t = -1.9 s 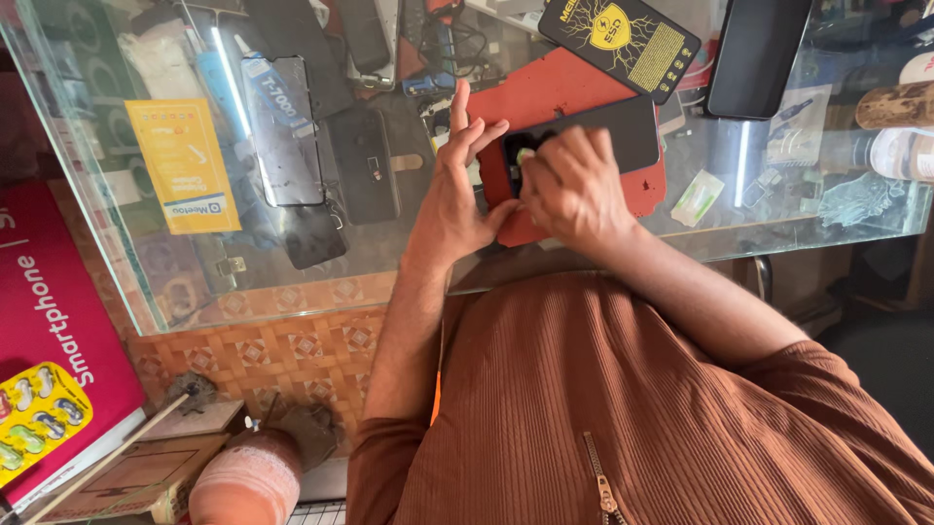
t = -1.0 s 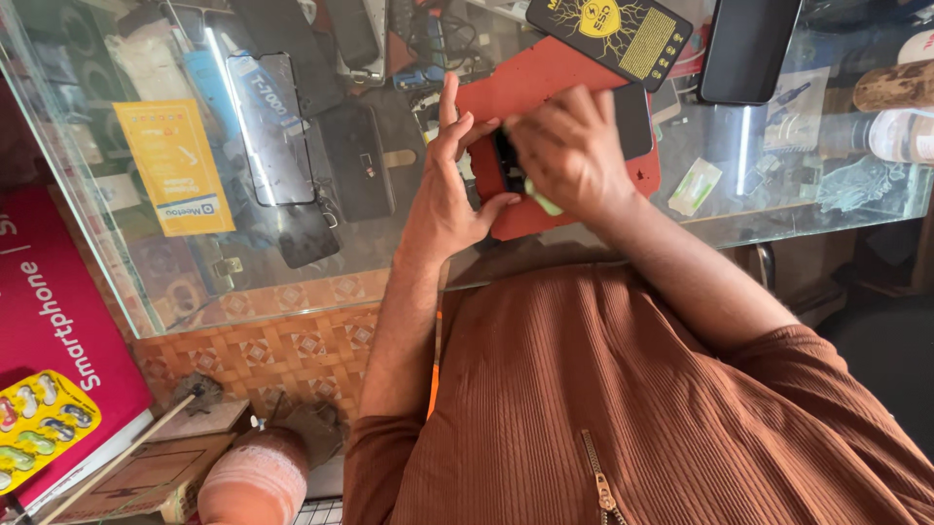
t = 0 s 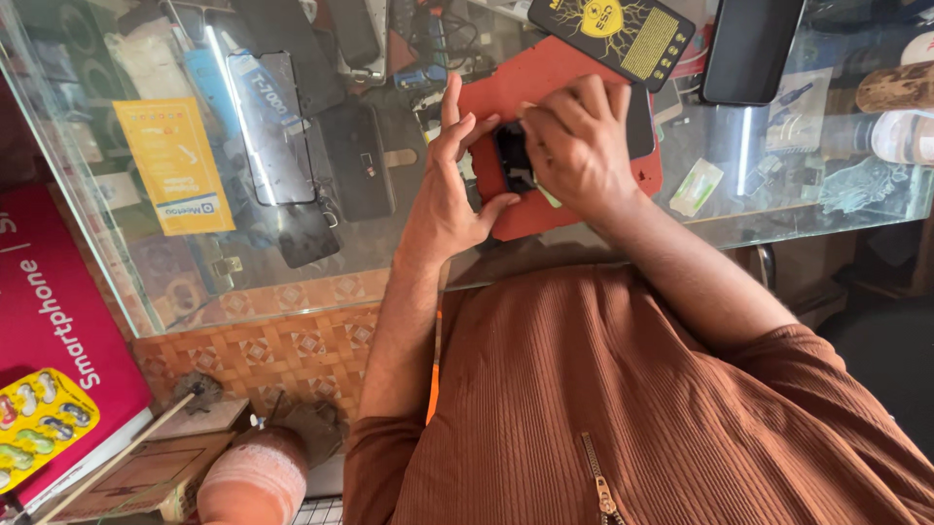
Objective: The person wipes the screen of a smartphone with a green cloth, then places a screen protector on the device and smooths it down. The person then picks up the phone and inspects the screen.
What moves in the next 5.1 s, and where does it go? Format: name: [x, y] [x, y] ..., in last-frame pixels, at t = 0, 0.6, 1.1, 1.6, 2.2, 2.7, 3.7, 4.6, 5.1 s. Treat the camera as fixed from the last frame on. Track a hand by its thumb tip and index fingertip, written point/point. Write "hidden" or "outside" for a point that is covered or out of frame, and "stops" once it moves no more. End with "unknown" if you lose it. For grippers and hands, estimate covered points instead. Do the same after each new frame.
green cloth: [547, 193] [505, 177] [596, 127] [590, 94] [510, 168] [517, 167] [587, 146] [665, 165] [506, 146]
right hand: [527, 132]/[523, 117] [525, 200]/[505, 176] [610, 145]/[597, 130] [582, 119]/[570, 102] [536, 201]/[519, 171] [538, 197]/[521, 171] [600, 166]/[589, 147] [655, 138]/[649, 127] [528, 179]/[514, 163]

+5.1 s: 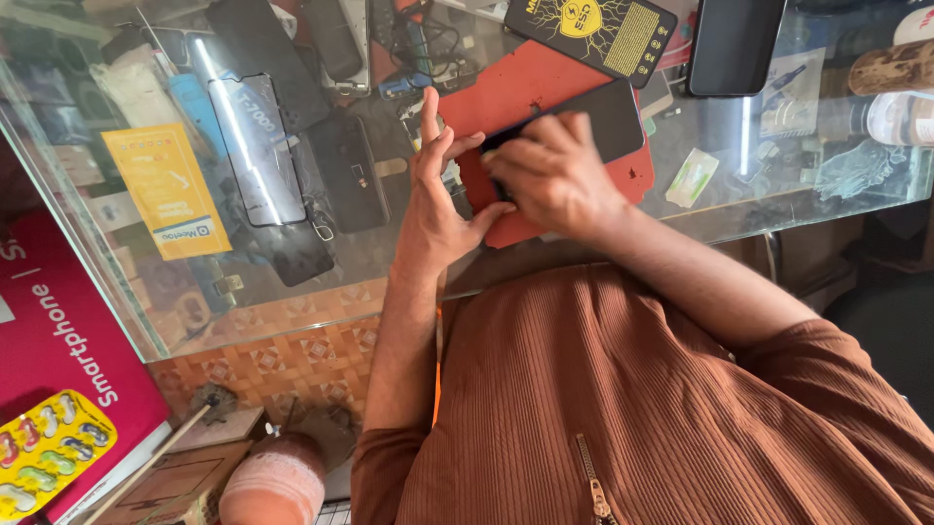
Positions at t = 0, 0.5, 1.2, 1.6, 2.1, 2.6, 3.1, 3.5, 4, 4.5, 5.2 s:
green cloth: [489, 157] [508, 181] [533, 172] [512, 188] [534, 172] [542, 120] [641, 168] [535, 148] [526, 151] [543, 124] [573, 141]
left hand: [516, 208]/[449, 134] [517, 206]/[453, 134] [513, 212]/[461, 132] [510, 212]/[464, 131] [512, 215]/[462, 134] [518, 215]/[458, 134] [518, 212]/[462, 131] [516, 206]/[466, 129] [512, 207]/[472, 130] [513, 204]/[465, 125] [514, 200]/[458, 121]
right hand: [514, 188]/[499, 174] [531, 206]/[511, 185] [565, 190]/[536, 172] [546, 213]/[517, 187] [555, 179]/[526, 170] [555, 146]/[534, 133] [629, 137]/[615, 118] [550, 173]/[542, 161] [548, 174]/[537, 158] [558, 150]/[545, 133] [568, 162]/[561, 156]

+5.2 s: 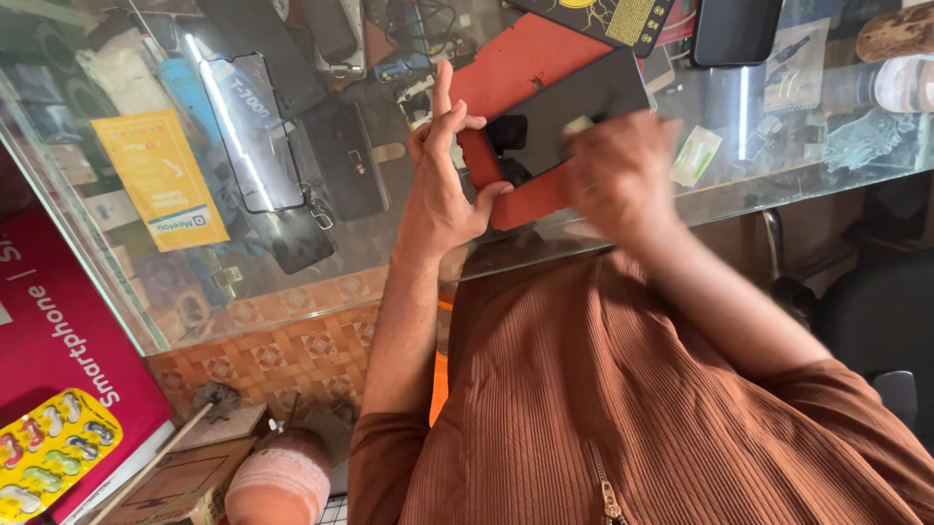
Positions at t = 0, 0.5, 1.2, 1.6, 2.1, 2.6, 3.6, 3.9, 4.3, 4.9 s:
green cloth: [578, 128] [539, 148] [522, 95] [492, 128] [490, 132] [495, 129] [514, 172] [585, 114] [656, 123] [646, 96]
left hand: [518, 189]/[461, 108] [516, 186]/[463, 107] [516, 187]/[461, 106] [498, 182]/[470, 103] [498, 183]/[467, 102] [499, 182]/[468, 102] [519, 192]/[472, 109] [525, 193]/[470, 108] [517, 188]/[473, 104] [501, 182]/[477, 101]
right hand: [572, 150]/[565, 143] [548, 164]/[538, 149] [536, 119]/[521, 99] [511, 161]/[498, 135] [508, 160]/[498, 131] [513, 163]/[497, 136] [546, 194]/[516, 175] [596, 145]/[574, 125] [648, 94]/[637, 79] [647, 120]/[640, 104]

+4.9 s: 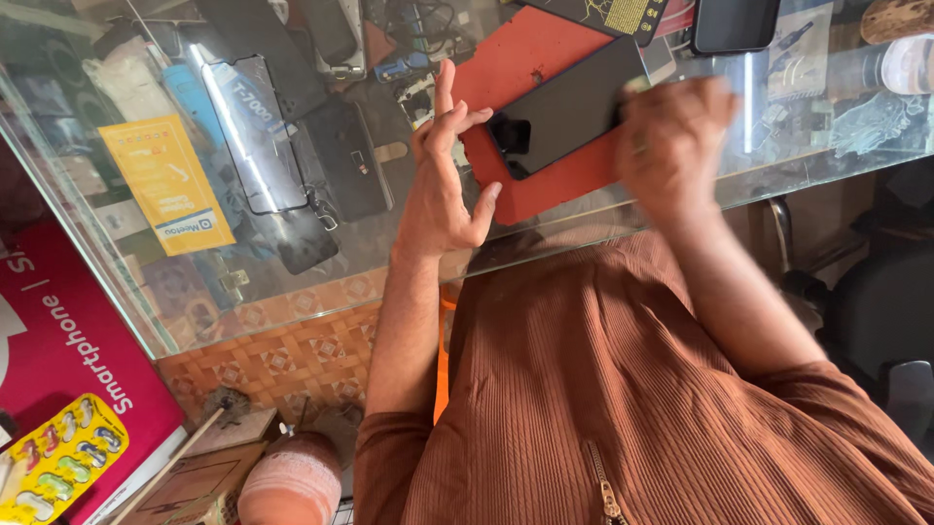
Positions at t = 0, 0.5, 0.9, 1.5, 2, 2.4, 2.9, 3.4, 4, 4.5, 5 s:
green cloth: [636, 90] [633, 85] [652, 108] [518, 123] [512, 118] [572, 74] [535, 104] [532, 92] [493, 131] [482, 147] [490, 126]
left hand: [492, 184]/[461, 105] [491, 182]/[464, 104] [491, 186]/[466, 107] [518, 188]/[465, 111] [519, 191]/[469, 110] [525, 193]/[467, 110] [525, 192]/[464, 111] [526, 191]/[462, 112] [514, 186]/[467, 113] [506, 182]/[470, 111] [514, 182]/[464, 109]
right hand: [639, 115]/[630, 99] [628, 101]/[618, 95] [628, 76]/[624, 90] [535, 152]/[520, 142] [525, 148]/[515, 133] [576, 97]/[565, 84] [537, 126]/[531, 110] [544, 124]/[533, 105] [519, 159]/[503, 138] [502, 180]/[492, 148] [509, 160]/[497, 135]

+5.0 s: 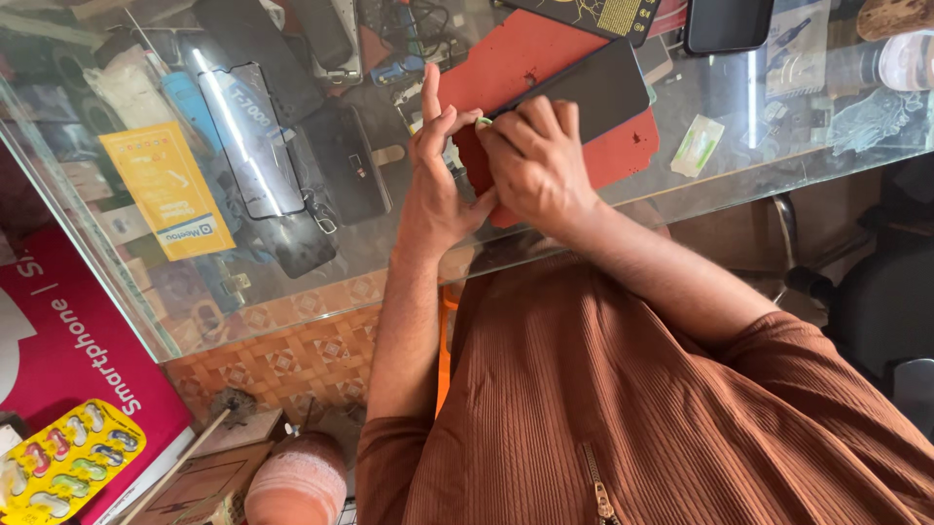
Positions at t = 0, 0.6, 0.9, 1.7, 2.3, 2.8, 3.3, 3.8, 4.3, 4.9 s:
green cloth: [483, 124] [537, 141] [592, 110] [510, 148] [505, 138] [510, 126] [552, 88] [538, 94] [480, 123] [569, 136]
left hand: [509, 180]/[453, 107] [523, 191]/[457, 107] [505, 184]/[463, 104] [515, 178]/[463, 104] [505, 182]/[456, 105] [514, 181]/[456, 109] [521, 186]/[458, 115] [519, 186]/[456, 115] [506, 178]/[457, 112] [527, 192]/[465, 112]
right hand: [503, 157]/[490, 133] [563, 159]/[547, 141] [598, 132]/[586, 117] [525, 181]/[516, 159] [523, 170]/[513, 149] [528, 156]/[516, 138] [557, 115]/[552, 109] [547, 118]/[542, 105] [494, 156]/[483, 127] [566, 150]/[564, 149]

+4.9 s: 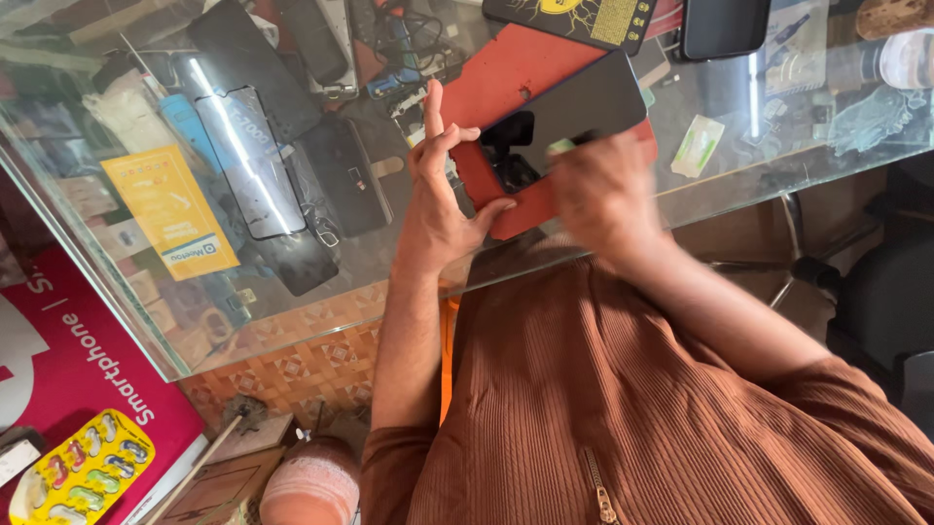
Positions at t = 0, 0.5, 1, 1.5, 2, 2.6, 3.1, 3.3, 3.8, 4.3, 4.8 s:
green cloth: [560, 147] [680, 111] [620, 113] [583, 112] [518, 114] [615, 73] [777, 85] [857, 91] stops
black and yellow screen protector: [569, 9] [569, 9] [569, 9] [569, 9] [569, 9] [569, 9] [569, 9] [573, 6] outside [518, 144] [530, 157]
left hand: [521, 203]/[455, 128] [516, 203]/[458, 128] [494, 199]/[458, 127] [490, 200]/[457, 130] [498, 200]/[450, 127] [518, 202]/[450, 131] [513, 196]/[453, 137] [511, 196]/[450, 143] [449, 199]/[374, 128] [526, 309]/[509, 228] [498, 234]/[452, 170]
right hand: [558, 161]/[555, 160] [669, 88]/[653, 77] [632, 108]/[626, 105] [597, 108]/[594, 108] [541, 128]/[519, 110] [632, 76]/[621, 68] [836, 43]/[841, 11] [644, 41]/outside outside [540, 129]/[537, 93] [537, 148]/[553, 94]

